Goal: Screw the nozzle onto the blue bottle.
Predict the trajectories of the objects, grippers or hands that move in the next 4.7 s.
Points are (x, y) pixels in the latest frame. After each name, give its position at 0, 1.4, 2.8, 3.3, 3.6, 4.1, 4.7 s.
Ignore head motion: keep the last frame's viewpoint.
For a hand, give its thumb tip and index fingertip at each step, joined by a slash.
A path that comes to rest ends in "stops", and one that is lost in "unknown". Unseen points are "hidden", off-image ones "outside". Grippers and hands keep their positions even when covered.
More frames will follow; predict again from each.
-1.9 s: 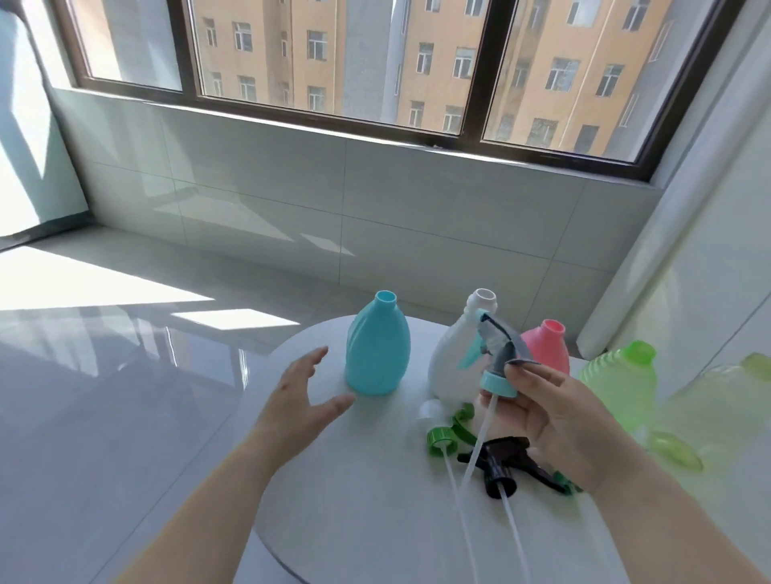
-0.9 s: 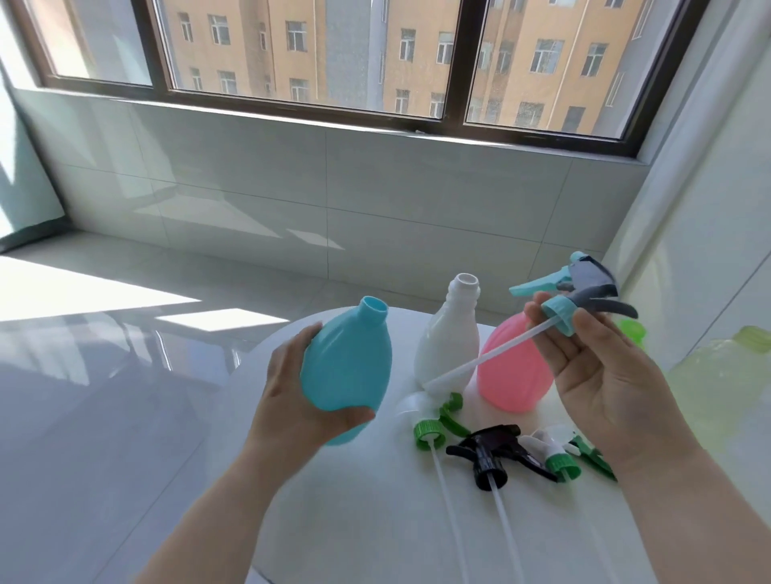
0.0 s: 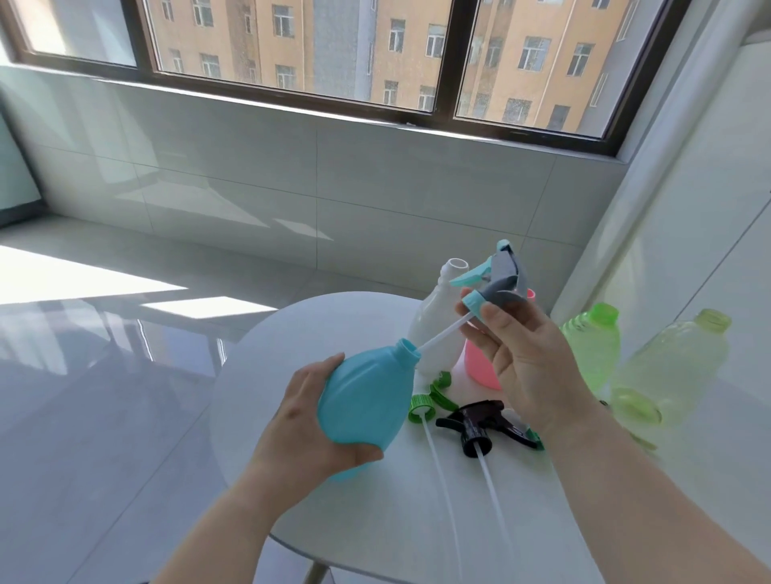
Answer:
blue plastic bottle: (366, 401) (373, 403) (383, 414) (383, 401) (388, 396) (381, 400) (382, 408)
gray and blue spray nozzle: (498, 279) (435, 316) (409, 324) (446, 314) (448, 312) (447, 319) (449, 322)
left hand: (381, 459)/(353, 364) (368, 439)/(352, 353) (368, 458)/(354, 359) (374, 454)/(362, 360) (392, 458)/(365, 359) (369, 436)/(358, 359) (370, 457)/(356, 357)
right hand: (482, 310)/(482, 290) (398, 333)/(395, 328) (376, 367)/(365, 345) (401, 343)/(396, 331) (404, 334)/(402, 327) (416, 342)/(399, 328) (406, 356)/(406, 340)

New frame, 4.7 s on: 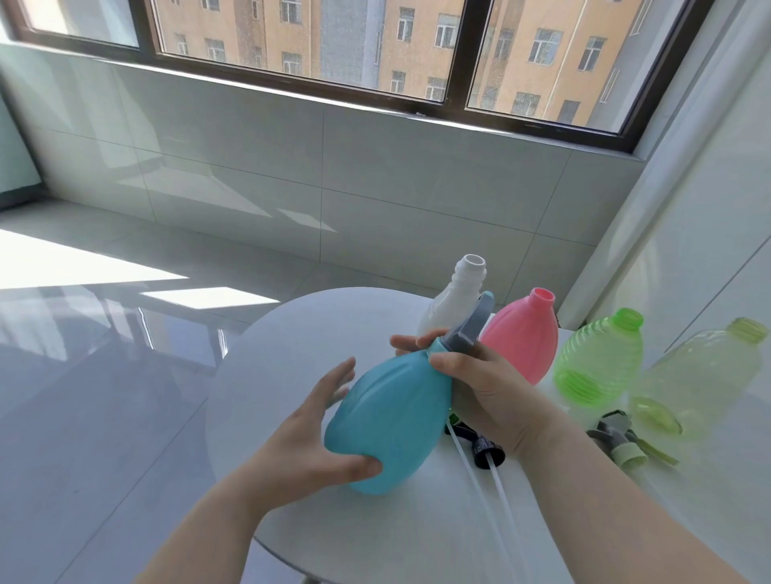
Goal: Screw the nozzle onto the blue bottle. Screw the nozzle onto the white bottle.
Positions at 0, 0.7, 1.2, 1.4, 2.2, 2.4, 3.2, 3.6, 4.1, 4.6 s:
blue plastic bottle: (392, 417) (402, 412) (398, 402) (385, 391) (353, 315) stops
gray and blue spray nozzle: (469, 326) (473, 320) (467, 311) (440, 301) (371, 235) stops
large white and green spray nozzle: (453, 420) (453, 420) (453, 420) (453, 420) (453, 420) (453, 420) (453, 420) (431, 391) (586, 349) (733, 389)
left hand: (379, 471)/(364, 360) (405, 488)/(384, 372) (408, 468)/(362, 361) (395, 455)/(350, 347) (320, 400)/(306, 360) (319, 400)/(305, 360) (343, 409)/(335, 373) (344, 409)/(334, 372) (349, 425)/(348, 390) (454, 344)/(434, 293)
right hand: (420, 362)/(420, 344) (404, 342)/(408, 350) (408, 318)/(408, 336) (392, 340)/(402, 324) (344, 267)/(356, 253) (340, 274)/(362, 254) (416, 401)/(449, 382) (435, 397)/(451, 382) (575, 365)/(574, 362) (700, 423)/(699, 384)

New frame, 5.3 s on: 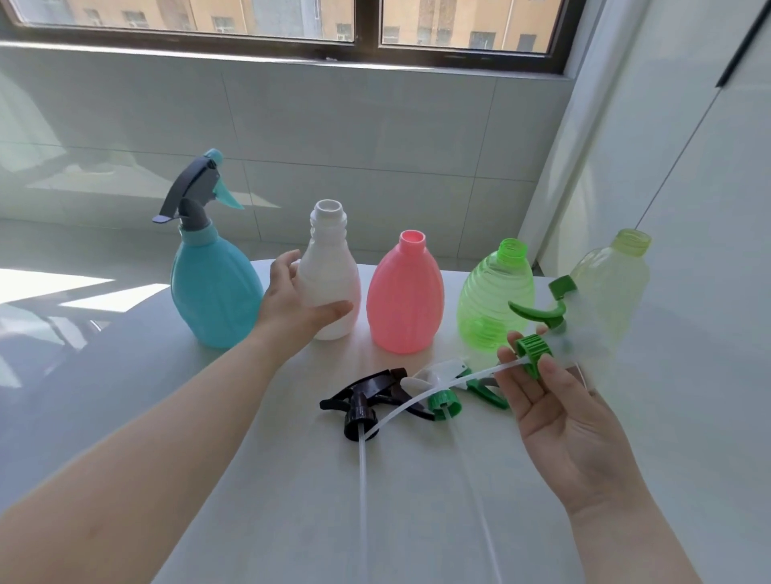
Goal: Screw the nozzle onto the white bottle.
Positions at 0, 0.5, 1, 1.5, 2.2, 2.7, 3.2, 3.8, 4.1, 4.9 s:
white plastic bottle: (326, 277) (229, 400) (212, 417) (241, 406) (247, 398) (277, 390) (274, 389) (252, 390) (250, 390) (236, 415)
large white and green spray nozzle: (557, 325) (589, 288) (504, 165) (275, 254) (260, 267) (301, 269) (273, 282) (257, 266) (256, 261) (236, 258)
left hand: (349, 299)/(301, 247) (248, 450)/(226, 361) (215, 492)/(202, 381) (245, 472)/(217, 366) (265, 460)/(217, 375) (290, 453)/(243, 353) (287, 452)/(241, 355) (262, 452)/(225, 358) (274, 442)/(217, 359) (242, 475)/(224, 378)
right hand: (537, 365)/(539, 338) (577, 305)/(569, 299) (506, 196)/(494, 189) (307, 305)/(305, 273) (306, 324)/(300, 284) (311, 307)/(307, 294) (300, 310)/(293, 295) (280, 303)/(278, 285) (276, 297)/(267, 287) (256, 295)/(258, 290)

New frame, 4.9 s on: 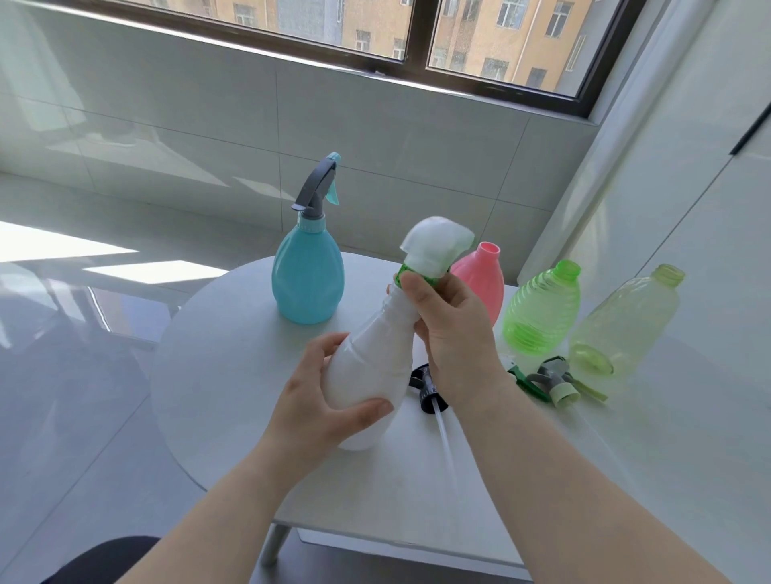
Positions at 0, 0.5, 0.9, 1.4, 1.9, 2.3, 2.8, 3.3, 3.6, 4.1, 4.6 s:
white plastic bottle: (371, 371) (388, 403) (389, 377) (385, 363) (392, 379) (400, 311) (383, 287) (371, 288) (372, 288) (376, 281) (376, 281)
large white and green spray nozzle: (431, 248) (466, 255) (481, 255) (459, 225) (432, 228) (461, 184) (419, 187) (395, 190) stops
black spray nozzle: (429, 388) (429, 388) (429, 388) (429, 388) (429, 388) (429, 388) (429, 388) (429, 388) (429, 388) (429, 388) (429, 372)
left hand: (388, 414)/(361, 341) (385, 420)/(406, 379) (387, 436)/(379, 341) (390, 439)/(372, 344) (380, 439)/(383, 359) (336, 368)/(324, 333) (335, 379)/(329, 345) (336, 379)/(327, 341) (337, 379)/(329, 344) (338, 380)/(328, 344) (336, 378)/(324, 336)
right hand: (396, 278)/(398, 275) (408, 278)/(399, 289) (411, 271)/(405, 273) (398, 268)/(397, 287) (407, 297)/(377, 259) (414, 233)/(433, 234) (378, 208)/(407, 208) (359, 247)/(369, 245) (353, 243)/(373, 236) (424, 319)/(438, 326) (410, 390)/(418, 392)

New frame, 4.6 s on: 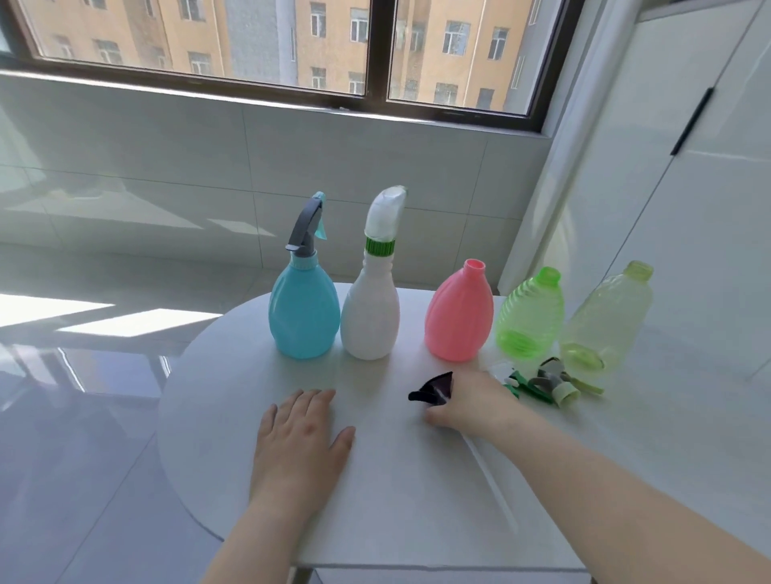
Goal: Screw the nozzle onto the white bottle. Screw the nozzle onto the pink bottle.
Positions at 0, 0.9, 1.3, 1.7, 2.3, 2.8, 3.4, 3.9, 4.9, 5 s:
pink plastic bottle: (459, 313) (459, 313) (459, 313) (468, 310) (454, 369) (430, 396) (416, 390) (414, 387) (438, 395) (442, 397)
black spray nozzle: (436, 390) (625, 349) (669, 360) (658, 356) (696, 331) (624, 264) (479, 295) (467, 304) (456, 294) (466, 301)
left hand: (347, 409)/(328, 369) (434, 396)/(416, 347) (485, 330)/(428, 281) (487, 332)/(439, 291) (477, 421)/(412, 318) (450, 458)/(411, 364) (435, 442)/(387, 353) (433, 436)/(380, 350) (458, 430)/(415, 355) (473, 436)/(412, 352)
right hand: (420, 411)/(429, 412) (630, 367)/(616, 356) (669, 373)/(661, 363) (663, 373)/(645, 357) (730, 343)/(680, 331) (617, 272)/(598, 269) (470, 334)/(460, 318) (444, 333)/(445, 322) (421, 340)/(424, 332) (422, 338)/(428, 333)

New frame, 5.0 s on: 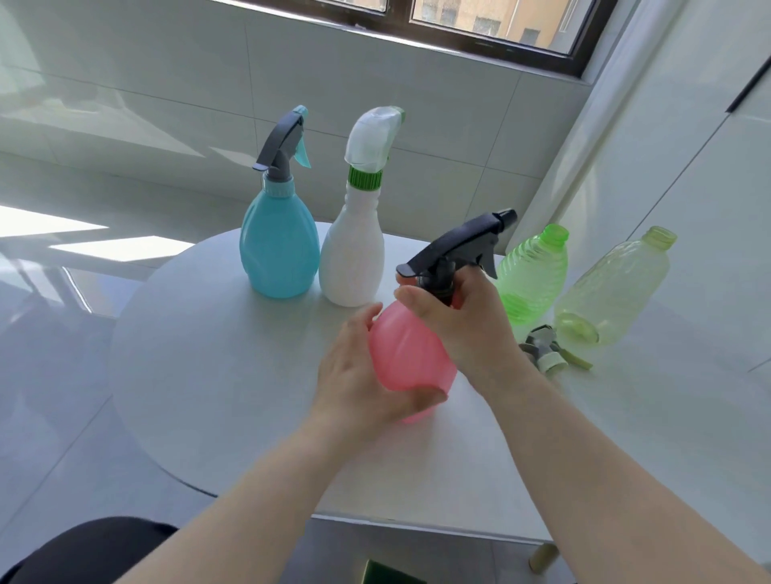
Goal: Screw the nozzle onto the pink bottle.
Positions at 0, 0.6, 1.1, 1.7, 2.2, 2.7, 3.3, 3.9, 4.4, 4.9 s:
pink plastic bottle: (412, 353) (418, 347) (408, 346) (404, 349) (407, 349) (410, 339) (408, 341) (438, 279) stops
black spray nozzle: (454, 252) (476, 258) (458, 261) (418, 268) (415, 249) (447, 236) (440, 234) (472, 183) (465, 189) (465, 190)
left hand: (439, 397)/(387, 302) (439, 409)/(389, 293) (421, 391)/(398, 311) (402, 395)/(395, 305) (406, 398)/(396, 297) (423, 394)/(394, 307) (422, 406)/(388, 308) (408, 379)/(390, 314) (406, 376)/(392, 326) (408, 376)/(393, 327)
right hand: (395, 286)/(404, 281) (428, 309)/(433, 295) (405, 294)/(426, 279) (399, 297)/(400, 266) (400, 302)/(398, 284) (404, 273)/(411, 290) (405, 289)/(411, 279) (432, 211)/(446, 212) (426, 213)/(447, 214) (473, 317)/(492, 304)

